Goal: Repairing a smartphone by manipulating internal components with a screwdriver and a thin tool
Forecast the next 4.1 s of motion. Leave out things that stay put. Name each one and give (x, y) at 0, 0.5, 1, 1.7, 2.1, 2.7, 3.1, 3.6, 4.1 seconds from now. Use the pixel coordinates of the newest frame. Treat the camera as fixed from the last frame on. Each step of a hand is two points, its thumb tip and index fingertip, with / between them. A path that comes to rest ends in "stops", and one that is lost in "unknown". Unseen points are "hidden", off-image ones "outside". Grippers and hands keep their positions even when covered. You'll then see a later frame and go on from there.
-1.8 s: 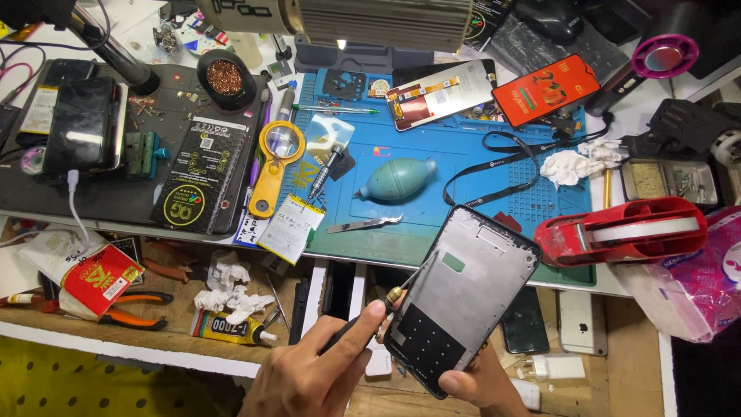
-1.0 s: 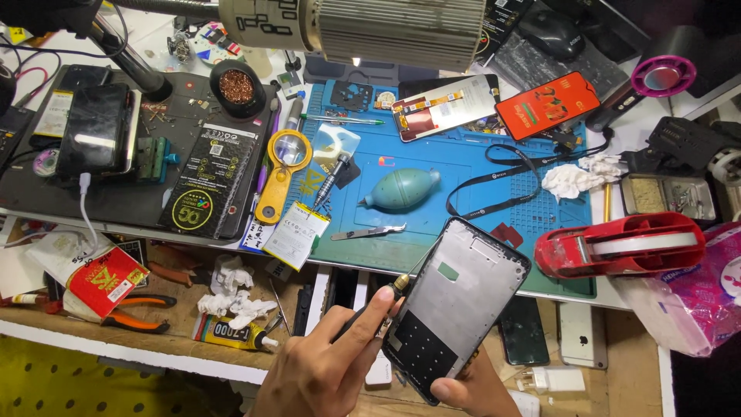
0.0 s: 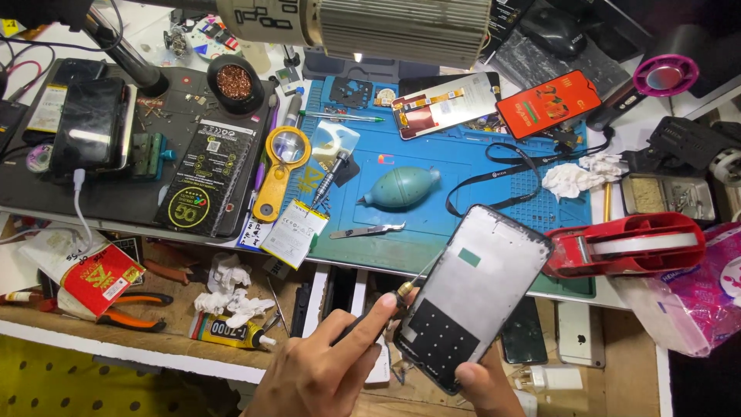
silver and black smartphone frame: (472, 297) (490, 283) (500, 265) (487, 259) (491, 261) (515, 261) (525, 273) (518, 280) (513, 282)
orange and black electric rotary tool: (357, 330) (324, 328) (268, 312) (224, 323) (215, 323) (190, 318) (216, 306) stops
curved metal tweezers: (367, 231) (367, 231) (367, 231) (367, 231) (367, 231) (367, 231) (378, 226) (388, 337) (393, 334)
left hand: (374, 343)/(386, 295) (330, 350)/(322, 291) (245, 356)/(266, 277) (243, 387)/(222, 289) (236, 377)/(217, 290) (219, 325)/(244, 301) (383, 230)/(372, 231) (396, 342)/(394, 345) (404, 334)/(396, 338)
right hand: (456, 356)/(419, 295) (497, 344)/(432, 281) (497, 316)/(444, 257) (472, 311)/(441, 254) (477, 313)/(459, 250) (500, 315)/(458, 255) (514, 340)/(462, 254) (499, 346)/(453, 267) (496, 357)/(443, 271)

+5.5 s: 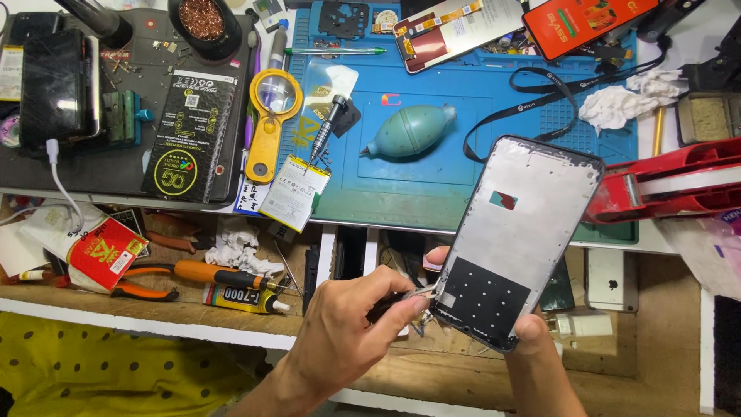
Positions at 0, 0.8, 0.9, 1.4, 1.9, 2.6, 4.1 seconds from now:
silver and black smartphone frame: (516, 241) (500, 247) (498, 249) (499, 248) (496, 249) (494, 249) (501, 246)
curved metal tweezers: (399, 300) (391, 300) (390, 299) (389, 295) (391, 298) (388, 295) (385, 304)
left hand: (421, 297)/(409, 298) (411, 300)/(400, 312) (411, 301)/(405, 316) (409, 302)/(403, 316) (407, 301)/(396, 316) (409, 303)/(402, 315) (405, 307)/(395, 322)
right hand: (523, 322)/(449, 245) (521, 322)/(439, 254) (520, 324)/(434, 258) (520, 322)/(440, 253) (518, 322)/(440, 252) (517, 322)/(435, 255) (522, 317)/(433, 253)

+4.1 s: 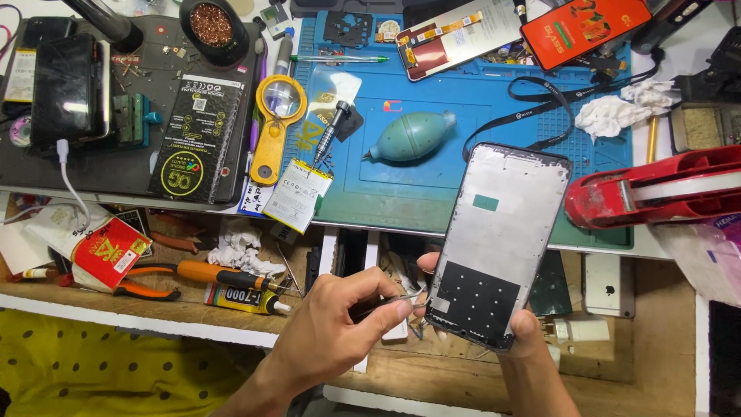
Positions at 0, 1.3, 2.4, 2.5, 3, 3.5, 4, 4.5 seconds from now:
silver and black smartphone frame: (498, 246) (502, 242) (510, 243) (510, 243) (511, 243) (513, 239) (515, 243) (504, 246)
curved metal tweezers: (386, 302) (386, 285) (391, 284) (391, 280) (391, 283) (397, 279) (398, 278) (394, 288)
left hand: (405, 304)/(395, 320) (406, 285)/(387, 306) (412, 286)/(394, 303) (412, 283)/(394, 300) (413, 282)/(395, 301) (416, 280)/(399, 297) (416, 281)/(397, 300) (416, 289)/(395, 306)
right hand: (518, 313)/(432, 253) (493, 318)/(432, 246) (502, 321)/(436, 248) (499, 320)/(438, 246) (498, 319)/(442, 245) (506, 316)/(440, 244) (511, 321)/(443, 246) (512, 323)/(438, 251)

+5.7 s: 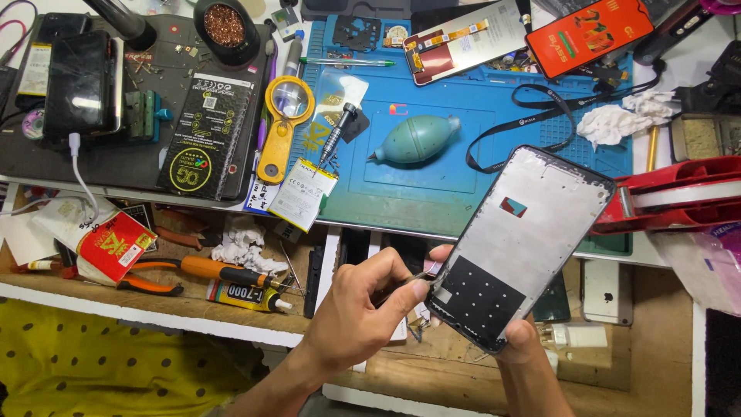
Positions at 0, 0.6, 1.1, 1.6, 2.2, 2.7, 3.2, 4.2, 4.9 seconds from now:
silver and black smartphone frame: (520, 248) (515, 249) (514, 249) (508, 243) (492, 234) (469, 244) (497, 241) (501, 241) (483, 254)
curved metal tweezers: (399, 285) (398, 286) (397, 286) (396, 275) (393, 268) (389, 249) (383, 261) (394, 293) (391, 261)
left hand: (420, 286)/(397, 303) (419, 287)/(395, 304) (418, 287)/(394, 304) (412, 280)/(392, 299) (407, 270)/(390, 288) (407, 249)/(391, 262) (396, 265)/(379, 281) (413, 295)/(386, 315) (408, 260)/(393, 280)
right hand: (512, 324)/(447, 249) (512, 327)/(444, 251) (508, 327)/(447, 250) (505, 315)/(446, 242) (485, 301)/(434, 240) (462, 316)/(421, 271) (516, 305)/(432, 248) (523, 307)/(439, 246) (484, 327)/(436, 243)

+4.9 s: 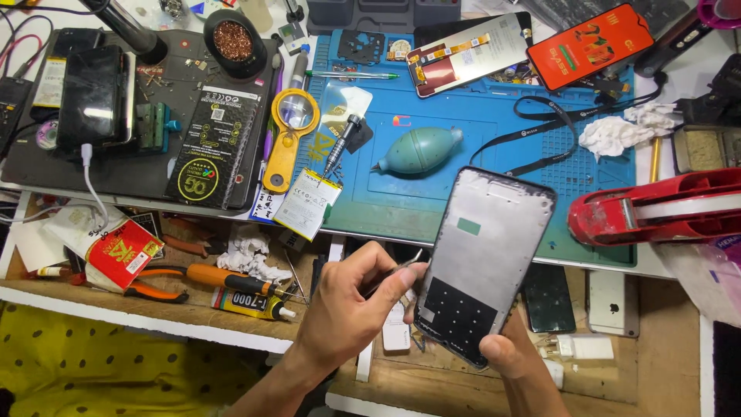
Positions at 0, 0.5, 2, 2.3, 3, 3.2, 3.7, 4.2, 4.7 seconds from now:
silver and black smartphone frame: (484, 266) (457, 262) (471, 278) (483, 266) (469, 274) (469, 274) (468, 273) (454, 264) (437, 264)
curved metal tweezers: (393, 272) (385, 254) (393, 248) (384, 261) (390, 256) (390, 260) (388, 261) stops
left hand: (409, 271)/(395, 291) (401, 251)/(388, 271) (418, 249)/(420, 191) (387, 265)/(390, 268) (402, 263)/(393, 280) (405, 266)/(393, 281) (404, 268)/(393, 280) (401, 260)/(392, 273) (391, 263)/(391, 274)
right hand: (484, 339)/(437, 254) (461, 328)/(415, 277) (500, 347)/(429, 259) (508, 336)/(429, 271) (492, 339)/(421, 274) (492, 340)/(420, 276) (494, 342)/(410, 288) (485, 319)/(405, 284) (447, 311)/(407, 285)

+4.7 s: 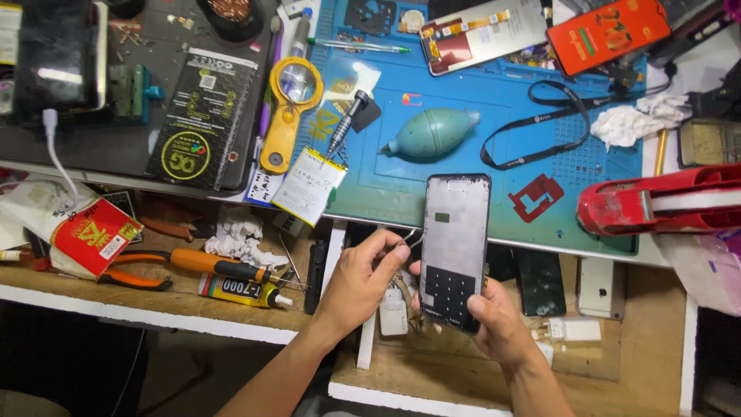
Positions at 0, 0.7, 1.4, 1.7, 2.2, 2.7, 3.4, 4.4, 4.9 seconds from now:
curved metal tweezers: (395, 244) (403, 242) (408, 238) (408, 234) (409, 241) stops
left hand: (404, 250)/(402, 261) (412, 241)/(410, 249) (417, 242)/(415, 248) (418, 238)/(415, 247) (417, 242)/(417, 252) (420, 242)/(419, 250) (427, 241)/(426, 251) stops
right hand: (471, 302)/(418, 273) (471, 281)/(427, 268) (478, 272)/(435, 256) (479, 270)/(436, 254) (480, 270)/(436, 257) stops

